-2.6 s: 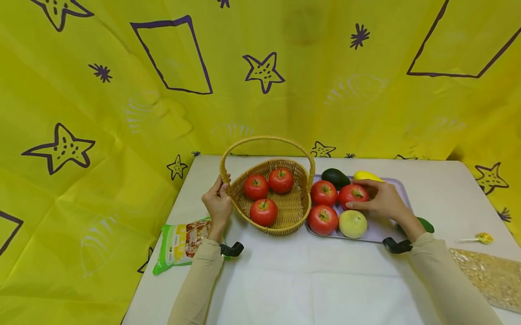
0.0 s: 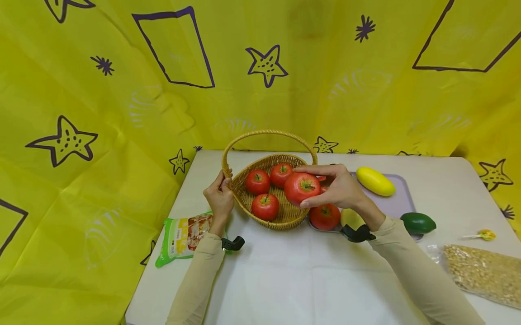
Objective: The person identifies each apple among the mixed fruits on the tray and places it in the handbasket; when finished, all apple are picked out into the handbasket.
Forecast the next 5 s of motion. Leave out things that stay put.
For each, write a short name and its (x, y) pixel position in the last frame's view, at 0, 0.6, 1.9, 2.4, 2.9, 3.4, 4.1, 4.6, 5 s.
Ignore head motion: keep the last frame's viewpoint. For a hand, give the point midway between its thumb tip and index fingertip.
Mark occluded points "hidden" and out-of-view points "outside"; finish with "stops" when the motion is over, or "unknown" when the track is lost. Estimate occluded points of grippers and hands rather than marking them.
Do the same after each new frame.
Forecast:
red apple: (302, 189) (289, 194) (290, 202) stops
right hand: (304, 188) (288, 191) (287, 200) (286, 202) (287, 203) (297, 205) (335, 179) (331, 177) (330, 182)

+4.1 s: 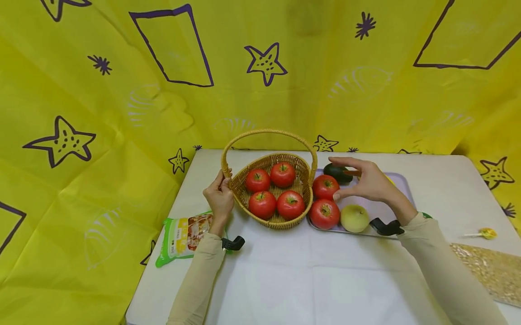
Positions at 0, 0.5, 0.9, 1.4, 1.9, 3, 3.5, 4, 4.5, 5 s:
red apple: (325, 188) (325, 188) (325, 188) (324, 188) (325, 188) (328, 187) (332, 182) (334, 176) (332, 175) (316, 180)
right hand: (335, 179) (332, 176) (330, 181) (328, 188) (332, 188) (334, 188) (333, 184) (338, 175) (338, 172) (323, 177)

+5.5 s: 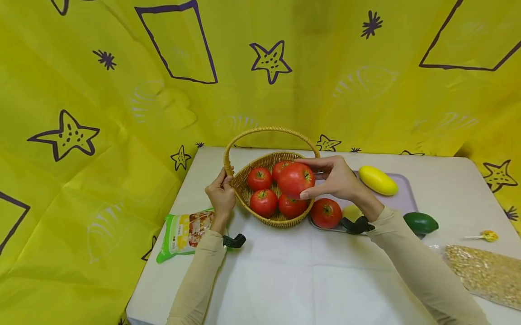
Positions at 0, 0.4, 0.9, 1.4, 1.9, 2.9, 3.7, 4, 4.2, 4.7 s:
red apple: (296, 181) (282, 182) (267, 181) (261, 180) (255, 180) (244, 181) stops
right hand: (303, 178) (286, 180) (269, 179) (261, 178) (257, 180) (246, 179) (246, 179) (248, 181) (249, 181) (250, 177)

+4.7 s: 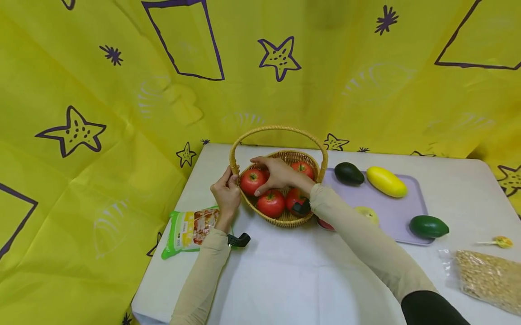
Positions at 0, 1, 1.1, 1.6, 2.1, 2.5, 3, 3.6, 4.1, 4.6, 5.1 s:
red apple: (324, 223) (324, 223) (324, 223) (324, 223) (347, 220) (345, 220) (347, 219) (360, 208) (352, 202) (328, 193) (326, 189)
right hand: (256, 176) (310, 187) (316, 187) (333, 199) (336, 214) (335, 216) (336, 215) (349, 197) (341, 189) (320, 181) (315, 177)

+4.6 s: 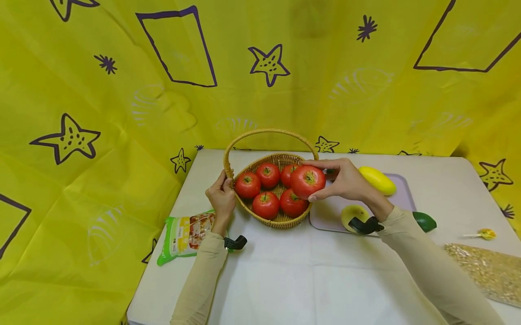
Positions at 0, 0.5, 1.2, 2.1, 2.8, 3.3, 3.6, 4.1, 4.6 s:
red apple: (308, 181) (303, 179) (291, 180) (275, 178) stops
right hand: (311, 180) (306, 177) (293, 179) (275, 178) (274, 177) (274, 177) (275, 177) (275, 176) (282, 174)

